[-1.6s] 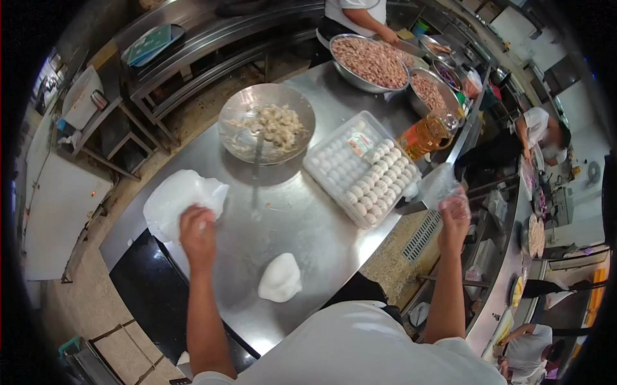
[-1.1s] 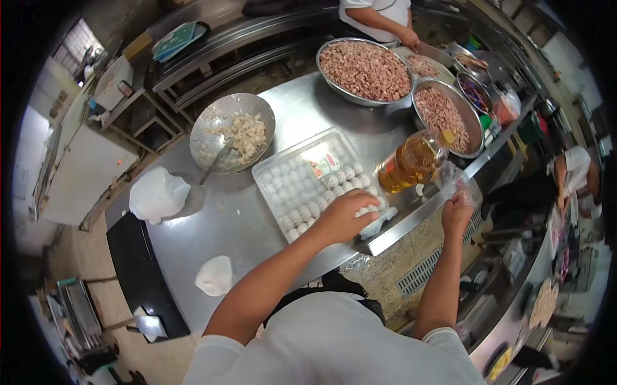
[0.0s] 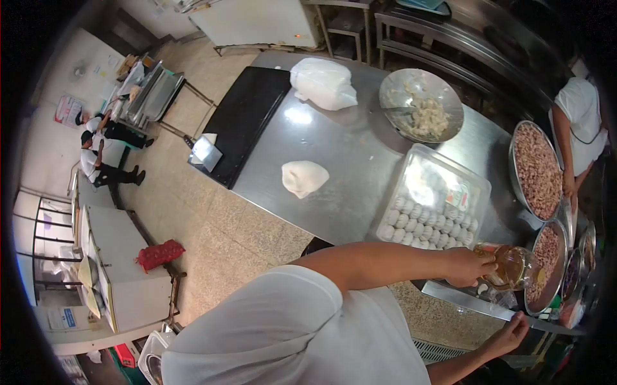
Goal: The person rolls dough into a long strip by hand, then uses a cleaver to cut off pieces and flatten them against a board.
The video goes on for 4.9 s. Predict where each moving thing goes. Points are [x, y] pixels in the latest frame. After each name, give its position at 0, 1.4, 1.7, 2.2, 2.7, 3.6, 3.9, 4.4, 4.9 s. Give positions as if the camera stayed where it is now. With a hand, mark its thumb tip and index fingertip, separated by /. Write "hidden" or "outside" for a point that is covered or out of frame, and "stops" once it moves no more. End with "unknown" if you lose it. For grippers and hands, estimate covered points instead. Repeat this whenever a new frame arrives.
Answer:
white dough lump / strip: [304, 178] [320, 168] [297, 197] [324, 171] [312, 187] [320, 163] [301, 202] [312, 170] [303, 169]
left hand: [477, 277]/[483, 267] [295, 161]/[304, 151] [297, 201]/[310, 183] [324, 139]/[329, 121] [316, 171]/[313, 155] [313, 127]/[304, 109] [278, 209]/[280, 186] [291, 146]/[291, 128] [318, 171]/[324, 149]
right hand: [522, 310]/[516, 312] [301, 143]/[313, 136] [281, 190]/[295, 169] [307, 148]/[317, 125] [309, 188]/[321, 172] [318, 133]/[333, 122] [285, 211]/[296, 192] [307, 158]/[331, 147] [306, 169]/[329, 158]

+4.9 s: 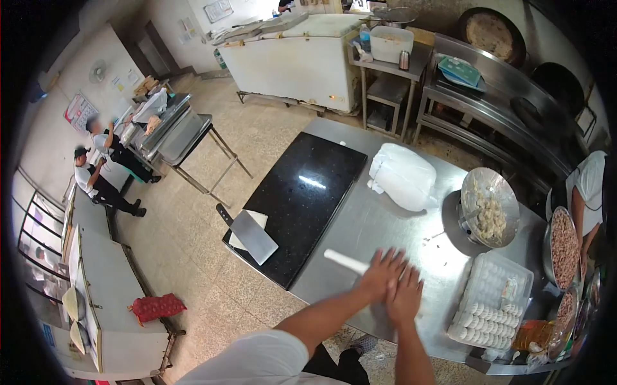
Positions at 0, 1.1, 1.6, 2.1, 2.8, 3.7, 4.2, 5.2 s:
white dough lump / strip: [371, 269] [362, 302] [376, 287] [395, 278] [367, 274] [316, 259] [337, 256] [330, 258]
left hand: [396, 278]/[403, 254] [340, 299]/[344, 274] [355, 265]/[359, 241] [386, 238]/[380, 216] [336, 253]/[329, 240] [348, 294]/[358, 275] [377, 318]/[385, 295] [327, 246]/[328, 226]
right hand: [390, 278]/[409, 264] [371, 326]/[391, 312] [400, 305]/[418, 291] [415, 277]/[435, 262] [390, 291]/[414, 280] [362, 296]/[381, 282] [362, 313]/[379, 296] [396, 277]/[414, 263]

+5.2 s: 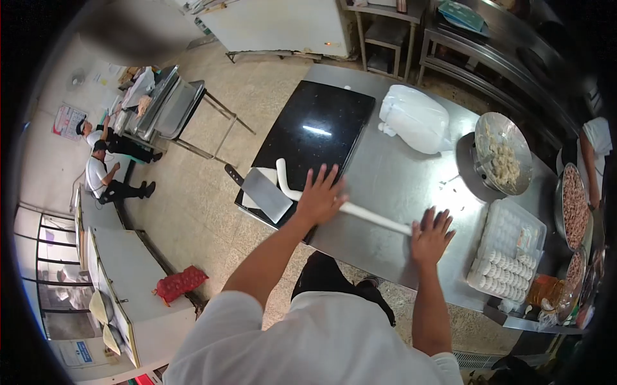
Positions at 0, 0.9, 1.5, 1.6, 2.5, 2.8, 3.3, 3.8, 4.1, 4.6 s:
left hand: [344, 194]/[342, 173] [340, 186]/[351, 171] [226, 165]/[230, 171] [209, 161]/[214, 169] [220, 93]/[227, 97] [233, 69]/[236, 74] [275, 35]/[277, 39] [320, 1]/[328, 7] [329, 1]/[330, 4] [328, 2]/[329, 5]
right hand: [415, 223]/[432, 207] [403, 224]/[423, 221] [266, 185]/[272, 178] [228, 174]/[232, 164] [204, 98]/[214, 87] [230, 71]/[238, 64] [273, 27]/[278, 23] [338, 10]/[349, 4] [394, 6]/[411, 3] outside

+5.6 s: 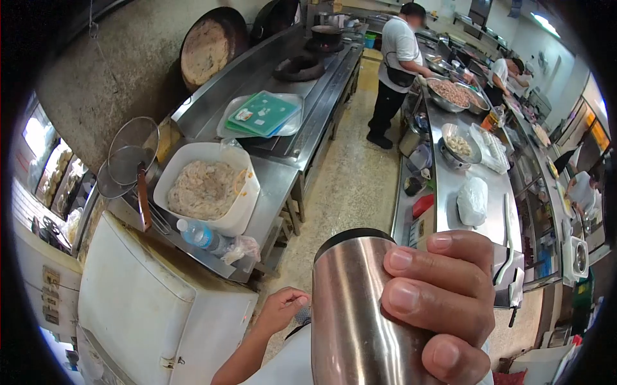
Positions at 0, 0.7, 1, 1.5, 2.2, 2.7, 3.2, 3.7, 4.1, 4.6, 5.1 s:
stainless steel tumbler: [364, 308] [541, 284] [559, 274] [541, 258] [548, 248] [541, 216] [535, 208] [564, 197] [559, 189] [415, 210] [283, 183]
left hand: [304, 297]/[307, 295] [329, 296]/[330, 293] [335, 297]/[335, 294] [341, 302]/[341, 298] [347, 301]/[347, 298] [354, 300]/[352, 296] [358, 295]/[357, 291] [364, 291]/[363, 288] [365, 289]/[364, 285] [341, 280]/[340, 278] [297, 282]/[290, 291]

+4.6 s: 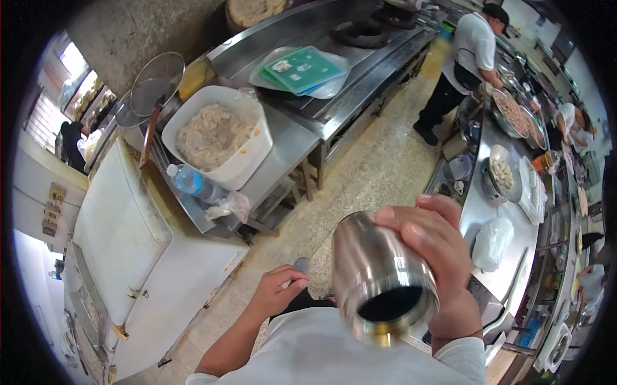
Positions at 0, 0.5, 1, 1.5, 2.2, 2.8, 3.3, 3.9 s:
white dough lump / strip: [511, 303] [511, 303] [511, 303] [511, 303] [511, 303] [509, 306] [501, 279] [505, 281]
cleaver with black handle: hidden hidden [491, 353] [491, 353] [491, 353] [491, 353] [502, 366] [504, 373]
stainless steel tumbler: [383, 277] [293, 150] [286, 136] stops
left hand: [304, 281]/[305, 278] [268, 260]/[260, 266] [250, 218]/[263, 223] [395, 340]/[404, 341] [441, 371]/[450, 363] [478, 320]/[482, 315] [483, 289]/[479, 272] [477, 298]/[477, 281]
right hand: [365, 272]/[399, 222] [282, 159]/[300, 139] [260, 177]/[284, 155] [391, 334]/[417, 316] outside/[445, 383] [474, 376]/[476, 377] [484, 376]/[478, 379] [490, 378]/[485, 377]

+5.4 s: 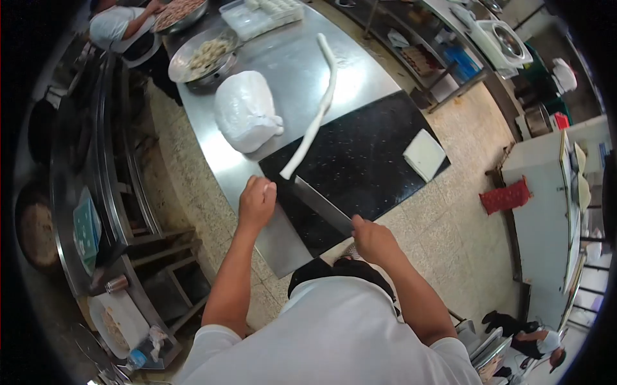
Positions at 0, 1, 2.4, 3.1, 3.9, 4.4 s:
cleaver with black handle: [324, 207] [352, 239] [366, 216] [378, 227] [380, 218] [387, 209]
small dough piece / round wrapper: [267, 189] hidden [348, 210] stops
left hand: [276, 183]/[271, 179] [363, 237]/[376, 212] [372, 221]/[390, 200] [380, 237]/[392, 219] [386, 214]/[401, 190] [398, 197]/[412, 173]
right hand: [356, 230]/[359, 226] [359, 252]/[363, 252] [360, 242]/[377, 233] [367, 258]/[383, 245] [373, 237]/[385, 227] [377, 227]/[395, 221]

